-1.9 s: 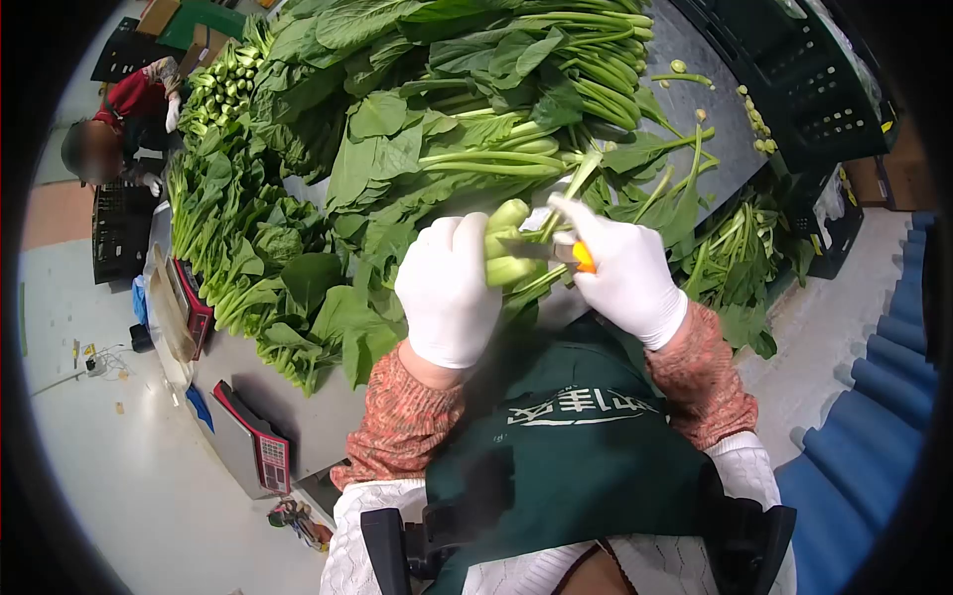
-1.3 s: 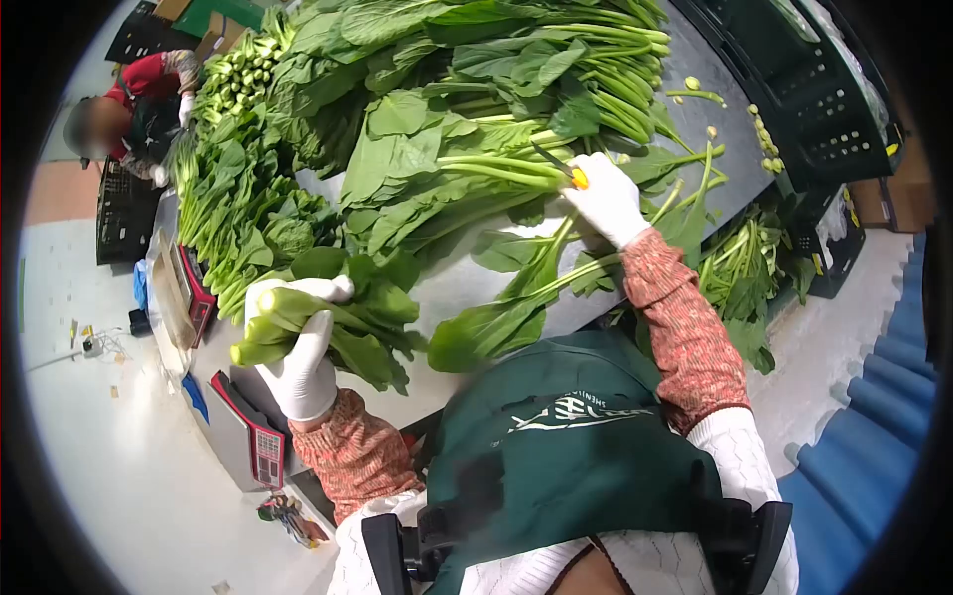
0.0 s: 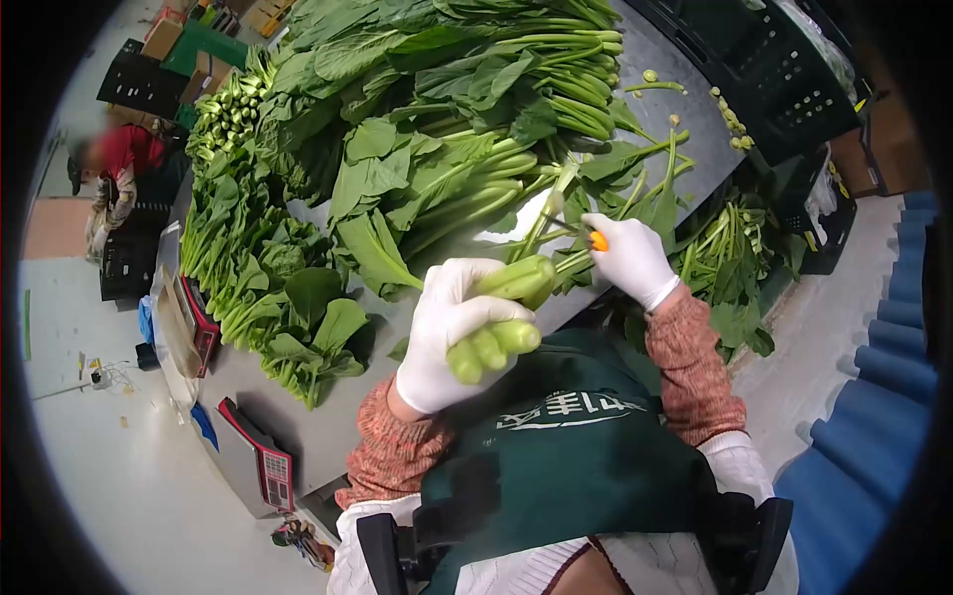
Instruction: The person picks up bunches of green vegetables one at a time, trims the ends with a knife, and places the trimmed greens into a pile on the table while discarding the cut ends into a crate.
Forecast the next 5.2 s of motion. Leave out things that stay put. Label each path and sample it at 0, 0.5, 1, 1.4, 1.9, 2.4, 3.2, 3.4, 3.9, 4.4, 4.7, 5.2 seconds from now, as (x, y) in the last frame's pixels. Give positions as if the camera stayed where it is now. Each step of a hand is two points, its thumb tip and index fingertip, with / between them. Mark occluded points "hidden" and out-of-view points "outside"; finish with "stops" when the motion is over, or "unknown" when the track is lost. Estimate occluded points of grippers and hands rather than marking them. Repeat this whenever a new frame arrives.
orange-handled knife: (591, 237) (577, 244) (557, 274) (642, 195) (537, 140) (533, 171) (520, 157) (564, 158) (555, 246) (539, 257) (566, 223) (542, 240)
bunch of trimmed greens: (484, 350) (473, 342) (486, 333) (280, 369) (290, 355) (294, 341) (331, 333) (332, 335) (464, 326) (463, 320) (445, 334) (437, 319)
leafy green stalk: (514, 280) (522, 274) (496, 271) (288, 352) hidden hidden hidden hidden hidden hidden hidden hidden
thick leafy green stalk: hidden hidden hidden hidden (433, 184) (434, 179) (420, 183) (436, 179) (482, 240) (472, 240) (476, 263) (492, 287)
left hand: (509, 332)/(521, 312) (513, 348)/(522, 319) (494, 329)/(507, 295) (239, 355)/(206, 312) (238, 350)/(225, 318) (297, 334)/(270, 302) (367, 329)/(340, 275) (372, 332)/(346, 278) (492, 326)/(489, 288) (494, 317)/(491, 286) (486, 334)/(481, 302) (442, 366)/(456, 316)
right hand: (591, 243)/(579, 220) (534, 301)/(536, 251) (535, 291)/(531, 257) (619, 197)/(627, 174) (533, 147)/(529, 112) (517, 180)/(515, 132) (483, 147)/(487, 147) (518, 151)/(522, 137) (503, 260)/(495, 213) (539, 251)/(517, 206) (568, 230)/(557, 211) (504, 301)/(464, 259)

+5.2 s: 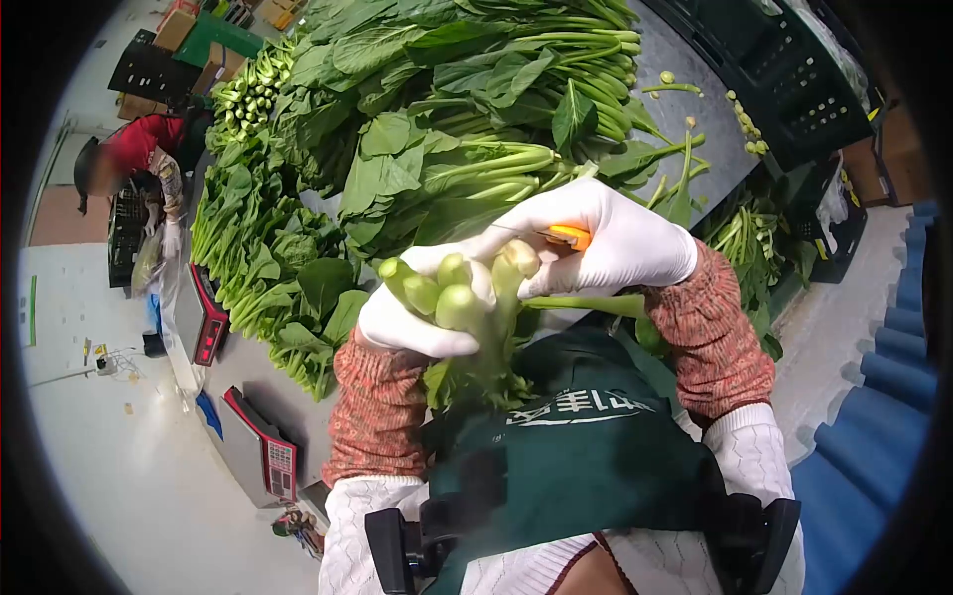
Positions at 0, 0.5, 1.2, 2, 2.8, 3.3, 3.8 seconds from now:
orange-handled knife: (563, 237) (544, 245) (598, 182) (505, 245) (605, 183) (625, 172) (585, 253)
bunch of trimmed greens: (454, 312) (489, 309) (371, 321) (458, 307) (402, 295) (351, 317) (323, 361)
thick leafy green stalk: (508, 283) (521, 251) (400, 256) (492, 235) (545, 250) (585, 250) hidden
left hand: (458, 360)/(474, 310) (524, 307)/(511, 278) (400, 302)/(377, 283) (475, 309)/(471, 270) (435, 297)/(421, 260) (322, 290)/(304, 263) (262, 328)/(250, 304)
right hand: (523, 296)/(485, 253) (530, 262)/(540, 237) (566, 179)/(562, 138) (476, 259)/(460, 215) (550, 193)/(552, 182) (581, 170)/(583, 163) (528, 284)/(494, 240)

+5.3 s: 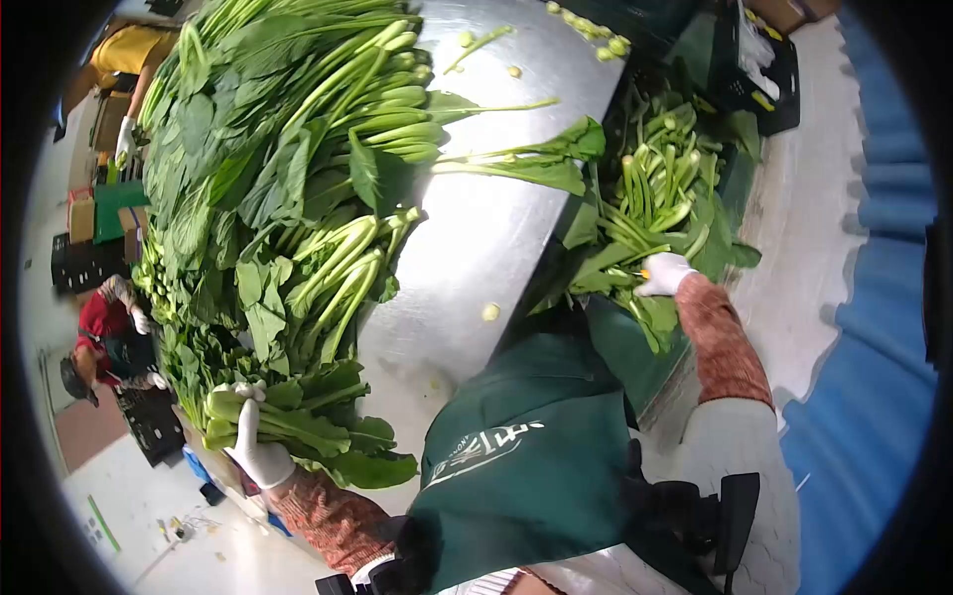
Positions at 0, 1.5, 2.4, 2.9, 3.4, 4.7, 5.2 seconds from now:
orange-handled knife: (643, 274) (463, 49) (634, 191) (642, 235) (489, 245) (481, 236) (481, 238)
bunch of trimmed greens: (298, 427) (235, 482) (274, 459) (286, 453) stops
bundle of loose leaves: (633, 260) (609, 259) (609, 259) (609, 259) hidden hidden hidden
bunch of leafy greens: hidden hidden hidden hidden hidden (295, 291) (236, 355)
left hand: (249, 404)/(228, 384) (251, 449)/(235, 445) (278, 487)/(280, 485) (280, 484)/(297, 479) (265, 385)/(221, 388) (256, 284)/(271, 303) (230, 370)/(191, 354)
right hand: (637, 293)/(652, 275) (458, 69)/(465, 44) (627, 200)/(620, 179) (629, 239)/(621, 225) (483, 248)/(469, 234) (472, 242)/(470, 232) (471, 242)/(469, 234)

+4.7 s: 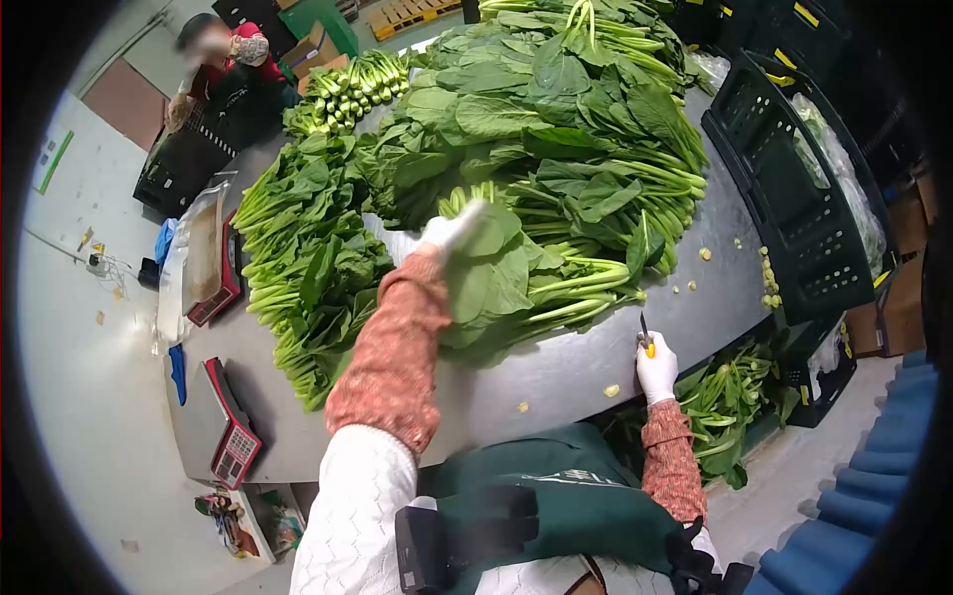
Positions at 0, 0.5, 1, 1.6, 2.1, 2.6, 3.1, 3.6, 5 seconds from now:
orange-handled knife: (649, 345) (650, 346) (631, 337) (617, 353) (625, 374) (643, 371) (631, 379) (624, 392) (591, 396)
bunch of leafy greens: (476, 245) (443, 237) (527, 337) (503, 381) stops
small bunch of trimmed greens: hidden hidden hidden (558, 351) (565, 357) (581, 366) (557, 366) (553, 374) (478, 351)
left hand: (475, 210)/(445, 230) (442, 243)/(419, 187) (506, 354)/(534, 319) (555, 366)/(553, 325) (572, 369)/(568, 346) (589, 379)/(586, 357) (585, 390)/(596, 368) (569, 389)/(576, 372) (495, 348)/(495, 340)
right hand: (641, 344)/(644, 337) (643, 344)/(644, 338) (603, 334)/(606, 310) (586, 341)/(583, 328) (620, 370)/(616, 338) (612, 370)/(612, 341) (594, 377)/(593, 362) (617, 390)/(620, 381) (584, 396)/(583, 378)

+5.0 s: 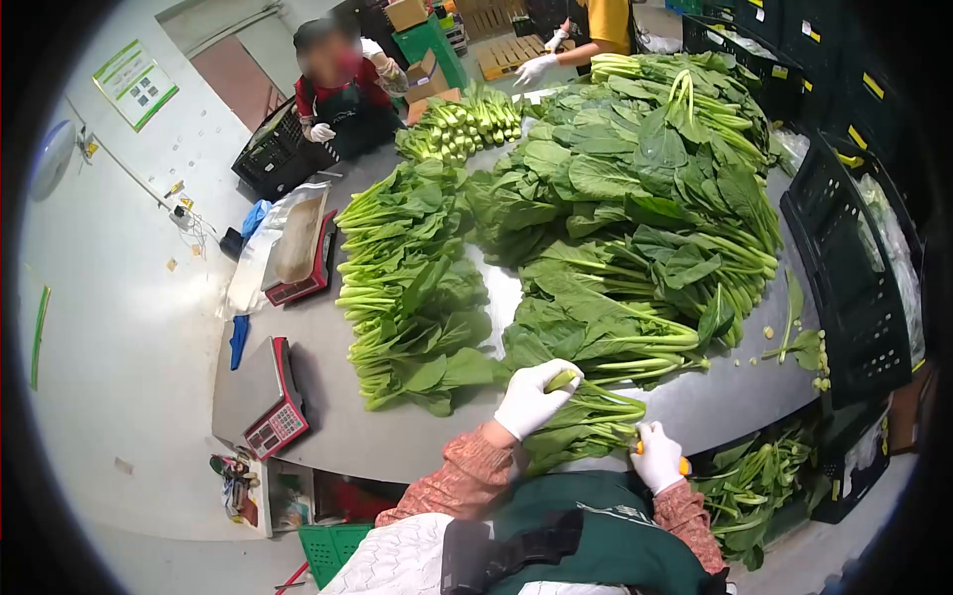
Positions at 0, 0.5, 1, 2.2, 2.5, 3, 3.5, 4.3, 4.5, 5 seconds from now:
orange-handled knife: (643, 449) (637, 435) (707, 399) (698, 398) (708, 413) (698, 407) (827, 421) (769, 457) (694, 413) (711, 389)
small bunch of trimmed greens: (560, 382) (561, 379) (536, 380) (640, 403) (647, 404) (642, 395) (551, 362) (518, 381) (545, 386) (561, 383)
leafy green stalk: (588, 434) (588, 443) (608, 400) (704, 396) (716, 401) (707, 383) (555, 353) hidden hidden hidden
left hand: (576, 382)/(577, 375) (576, 382)/(577, 373) (552, 374)/(552, 368) (655, 408)/(660, 395) (665, 420)/(664, 419) (652, 401)/(664, 379) (545, 332)/(551, 320) (505, 337)/(506, 320) (544, 343)/(547, 322) (583, 380)/(588, 345)
right hand: (637, 448)/(640, 431) (623, 442)/(633, 428) (678, 400)/(680, 390) (692, 392)/(696, 370) (680, 417)/(678, 376) (672, 401)/(680, 392) (811, 412)/(825, 394) (754, 452)/(765, 435) (688, 416)/(694, 394) (678, 387)/(687, 364)

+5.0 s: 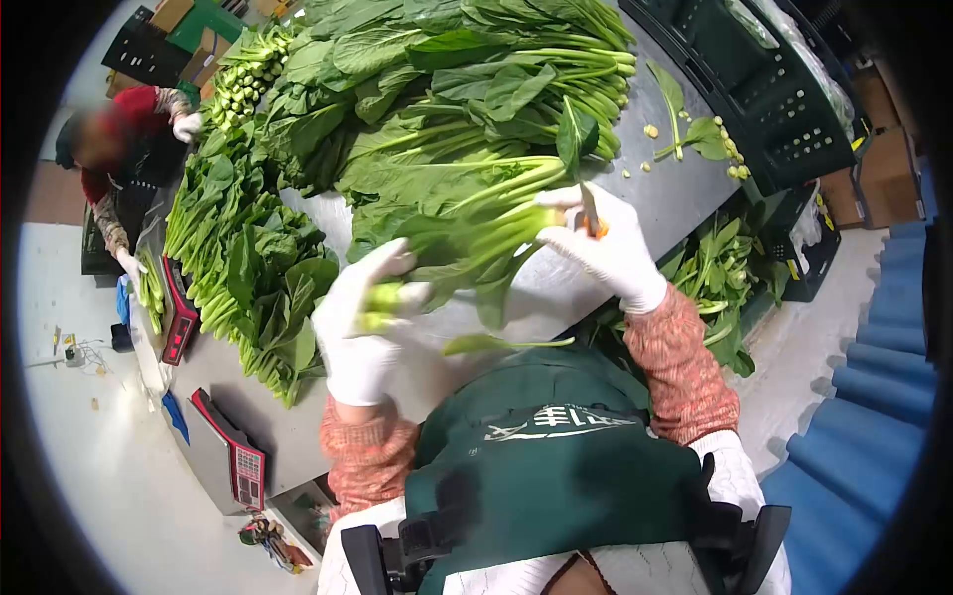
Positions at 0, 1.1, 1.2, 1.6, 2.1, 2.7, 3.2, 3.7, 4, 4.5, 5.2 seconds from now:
orange-handled knife: (594, 223) (566, 285) (560, 281) (600, 212) (578, 215) (601, 224) (614, 235) (610, 246) (688, 283) (748, 252) (564, 225)
small bunch of trimmed greens: (383, 306) (482, 302) (481, 303) (354, 305) (340, 296) (440, 260) (444, 263) (437, 260) (325, 276) (360, 304) (320, 327)
leafy green stalk: (476, 250) (523, 292) (520, 288) (357, 289) hidden hidden hidden hidden hidden hidden hidden
long leafy green stalk: hidden (488, 202) (488, 202) (488, 202) (453, 211) (498, 225) (514, 247) (510, 266) (572, 276) (684, 314) (684, 314)
leafy green stalk: hidden hidden hidden hidden hidden hidden hidden (456, 195) (456, 195) (456, 195) (432, 216)
left hand: (411, 288)/(391, 244) (507, 320)/(509, 285) (513, 324)/(513, 287) (390, 293)/(381, 278) (376, 285)/(367, 269) (472, 252)/(462, 246) (464, 260)/(455, 234) (458, 255)/(452, 236) (289, 242)/(288, 220) (263, 286)/(267, 256) (249, 307)/(252, 290)
right hand: (546, 237)/(546, 203) (530, 309)/(503, 257) (524, 306)/(513, 273) (570, 216)/(586, 211) (549, 184)/(552, 180) (549, 215)/(564, 198) (584, 210)/(585, 218) (598, 218)/(590, 214) (712, 222)/(701, 222) (734, 235)/(739, 223) (555, 235)/(554, 213)

